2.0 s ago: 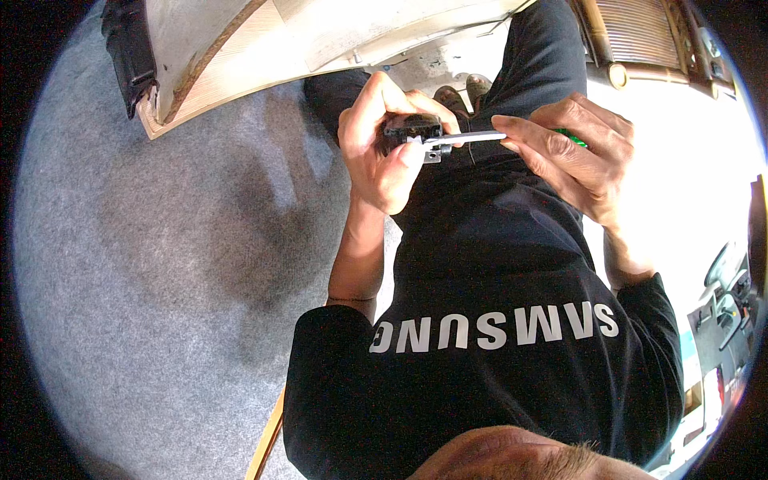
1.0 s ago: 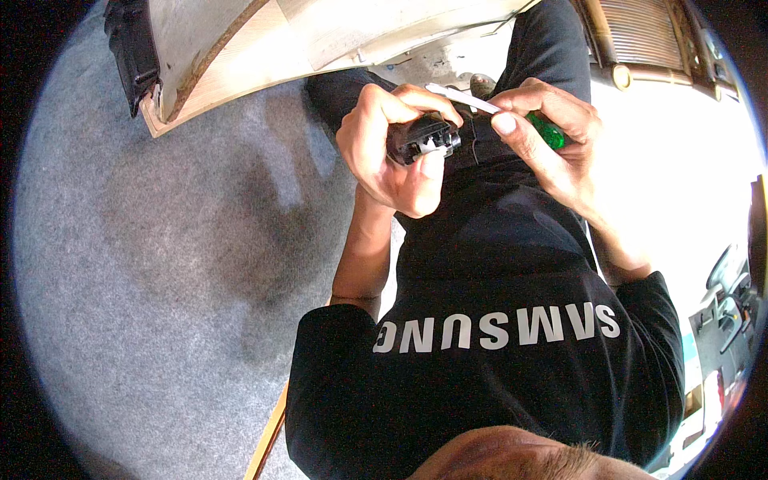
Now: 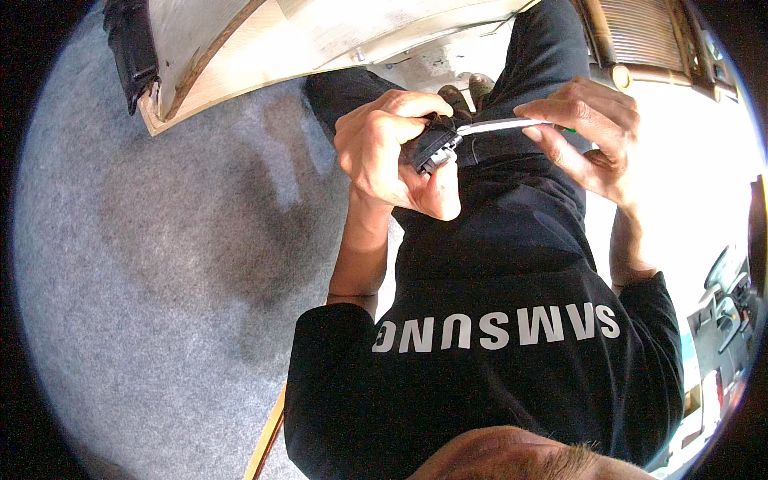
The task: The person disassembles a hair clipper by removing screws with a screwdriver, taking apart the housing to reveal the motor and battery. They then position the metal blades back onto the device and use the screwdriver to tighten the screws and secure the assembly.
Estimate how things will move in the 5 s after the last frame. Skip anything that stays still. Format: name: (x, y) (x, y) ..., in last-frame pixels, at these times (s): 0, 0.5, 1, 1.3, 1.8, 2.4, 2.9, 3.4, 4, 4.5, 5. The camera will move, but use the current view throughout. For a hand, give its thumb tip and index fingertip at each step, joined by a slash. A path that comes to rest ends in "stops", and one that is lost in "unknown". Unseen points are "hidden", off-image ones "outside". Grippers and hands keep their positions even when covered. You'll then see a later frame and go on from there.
black hair clipper body: (432, 144) (435, 143) (440, 147) (445, 152) (444, 151) (445, 153) (449, 153) (442, 151) (433, 151) (441, 147) (455, 142)
green-handled screwdriver: (540, 121) (540, 126) (535, 142) (542, 136) (548, 142) (543, 144) (543, 145) (542, 142) (538, 142) (541, 138) (539, 131)
left hand: (453, 158)/(411, 127) (455, 155)/(412, 126) (459, 159)/(431, 130) (466, 164)/(437, 133) (468, 162)/(433, 137) (467, 163)/(434, 138) (470, 169)/(438, 138) (465, 162)/(427, 137) (441, 162)/(418, 138) (454, 151)/(424, 125) (483, 155)/(445, 125)
right hand: (536, 133)/(533, 111) (534, 141)/(526, 119) (526, 160)/(517, 140) (538, 150)/(528, 131) (543, 152)/(534, 135) (536, 157)/(527, 138) (535, 160)/(527, 142) (539, 162)/(532, 135) (529, 163)/(524, 131) (508, 167)/(506, 119) (484, 175)/(485, 129)

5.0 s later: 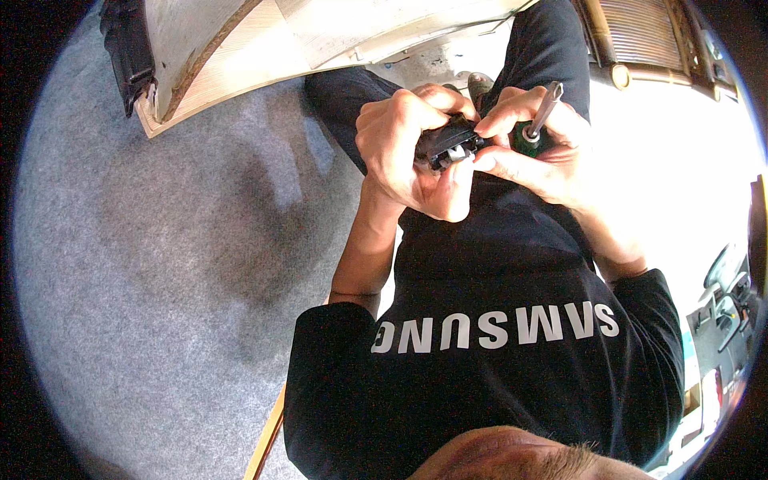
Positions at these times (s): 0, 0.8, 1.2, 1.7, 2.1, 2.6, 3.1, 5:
black hair clipper body: (449, 142) (449, 126) (459, 133) (439, 109) (347, 98) (234, 52) (173, 3) (120, 222)
green-handled screwdriver: (534, 130) (526, 118) (503, 82) (509, 84) (567, 63) (542, 13) outside hidden
left hand: (477, 154)/(439, 124) (466, 133)/(434, 103) (438, 86)/(460, 81) (431, 84)/(421, 76) (378, 182)/(254, 64) (256, 127)/(210, 29) unknown
right hand: (478, 174)/(480, 128) (472, 151)/(468, 114) (463, 94)/(455, 77) (453, 108)/(451, 68) (412, 122)/(380, 17) (297, 102)/outside (201, 21)/outside (237, 237)/(95, 92)

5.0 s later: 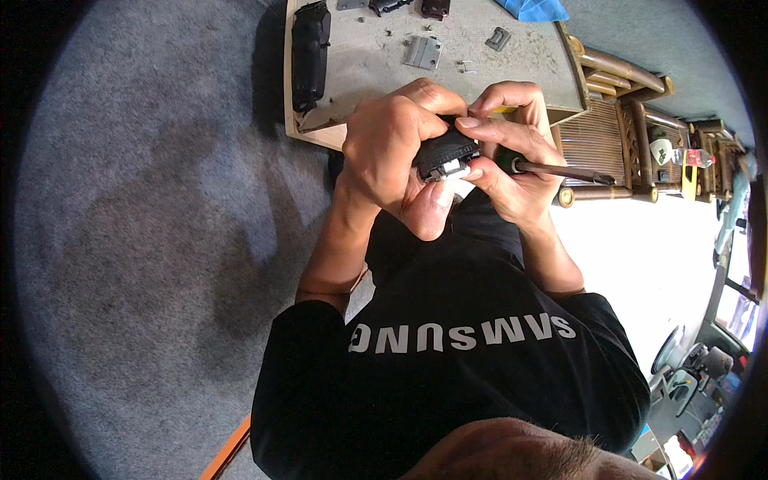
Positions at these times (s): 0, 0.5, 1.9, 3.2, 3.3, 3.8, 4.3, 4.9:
black hair clipper body: (446, 154) (449, 164) (451, 167) (383, 89) (380, 88) (386, 93) stops
green-handled screwdriver: (530, 167) (528, 175) (523, 178) (522, 49) (514, 52) (491, 59) (489, 47) outside
left hand: (461, 187)/(432, 127) (462, 187)/(444, 146) (459, 194)/(445, 149) (332, 15)/(378, 29) (327, 20)/(371, 29) (335, 25)/(386, 31) (333, 26)/(378, 38) (334, 22)/(382, 28)
right hand: (450, 181)/(457, 127) (455, 191)/(462, 137) (457, 202)/(464, 140) (488, 50)/(493, 43) (481, 61)/(483, 50) (481, 76)/(476, 55) (484, 66)/(484, 38) (516, 18)/(522, 9)

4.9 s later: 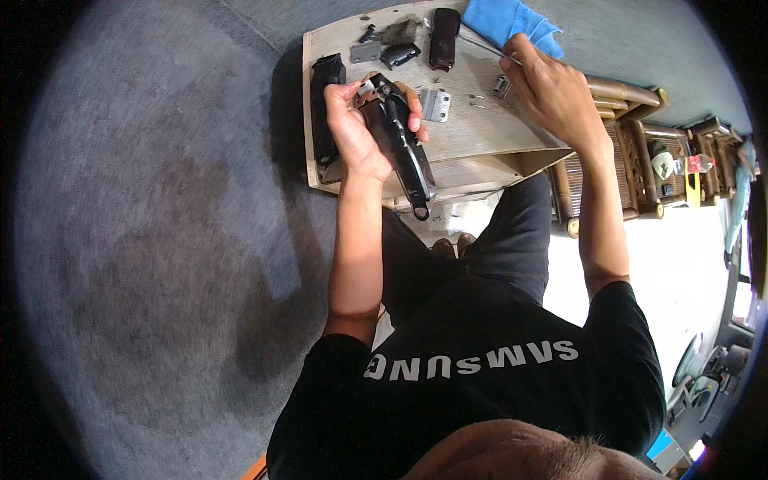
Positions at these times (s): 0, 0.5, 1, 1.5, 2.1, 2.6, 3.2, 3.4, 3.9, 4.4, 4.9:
black hair clipper body: (398, 142) (399, 143) (396, 142) (399, 142) (402, 140) (403, 140) (401, 140) (404, 138) (411, 148) (413, 146) (417, 145)
green-handled screwdriver: (516, 60) (516, 56) (509, 61) (502, 67) (521, 78) stops
small metal cutter blade: (388, 36) (388, 36) (388, 36) (388, 36) hidden hidden hidden (383, 11) (404, 80) stops
left hand: (348, 80)/(392, 85) (342, 79)/(397, 94) (344, 84)/(385, 87) (339, 83)/(397, 95) (347, 79)/(392, 86) (349, 79)/(396, 88) (350, 80)/(394, 88) (349, 79)/(395, 86) (370, 82)/(421, 86) (378, 84)/(421, 81) (387, 81)/(428, 77)
right hand: (511, 64)/(516, 55) (517, 63)/(506, 50) (510, 68)/(502, 53) (509, 75)/(503, 64) (385, 32)/(388, 24) (380, 41)/(386, 29) (381, 31)/(375, 22) (388, 24)/(384, 15) (428, 82)/(429, 76) (417, 87)/(417, 80) (413, 86)/(417, 83)

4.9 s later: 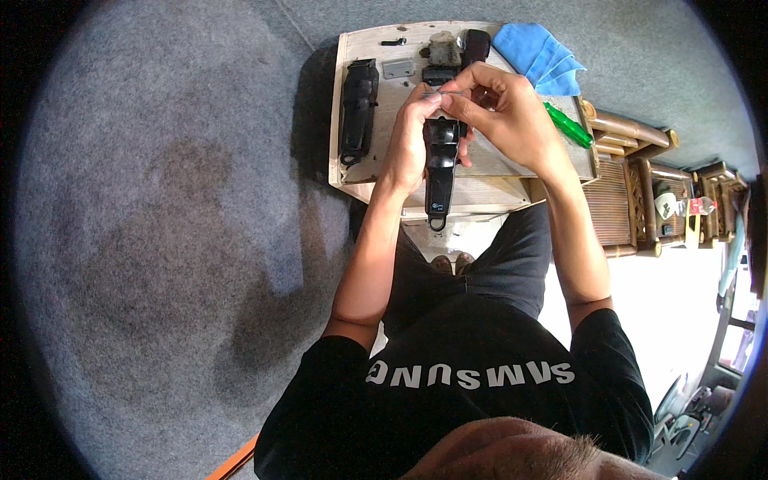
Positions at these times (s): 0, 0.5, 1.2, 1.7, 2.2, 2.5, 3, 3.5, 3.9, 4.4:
black hair clipper body: (440, 160) (444, 160) (445, 163) (447, 164) (447, 164) (446, 163) (436, 152) (430, 147) (438, 139) (440, 136)
small metal cutter blade: (439, 97) (440, 97) (450, 98) (444, 104) (443, 101) (444, 103) (411, 90) (400, 87) (408, 83) (412, 79)
left hand: (420, 94)/(459, 95) (431, 99)/(460, 100) (434, 104)/(457, 107) (435, 109)/(451, 101) (439, 105)/(456, 100) (433, 107)/(448, 102) (394, 95)/(438, 108) (378, 91)/(425, 96) (386, 89)/(416, 88) (387, 85)/(424, 90)
right hand: (446, 102)/(449, 99) (459, 99)/(455, 97) (481, 99)/(485, 82) (463, 104)/(466, 107) (460, 99)/(463, 105) (463, 102)/(467, 105) (438, 143)/(469, 118) (426, 159)/(445, 142) (434, 155)/(456, 140) (435, 152)/(459, 141)

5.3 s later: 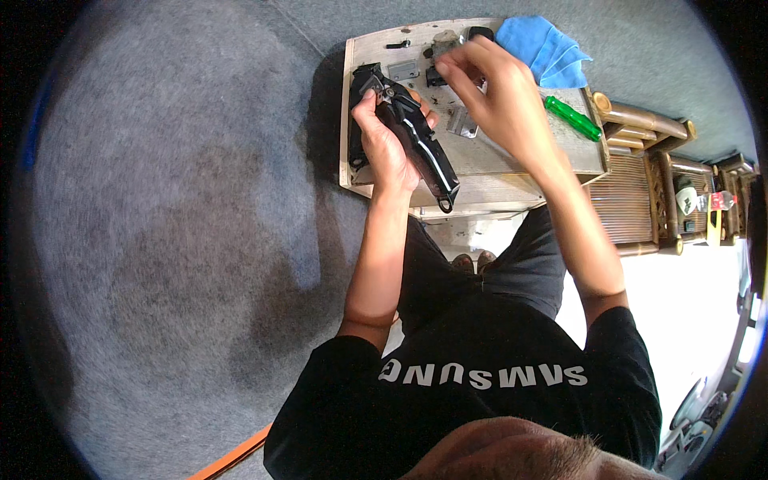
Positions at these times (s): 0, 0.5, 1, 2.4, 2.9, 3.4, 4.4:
large metal blade with two holes: (463, 122) (463, 122) (463, 122) (472, 125) (476, 126) (495, 92) (484, 105)
right hand: (445, 74)/(450, 67) (405, 64)/(407, 50) (408, 64)/(413, 49) (481, 141)/(493, 135) (482, 134)/(501, 129) (492, 101)/(499, 94) (489, 110)/(483, 88)

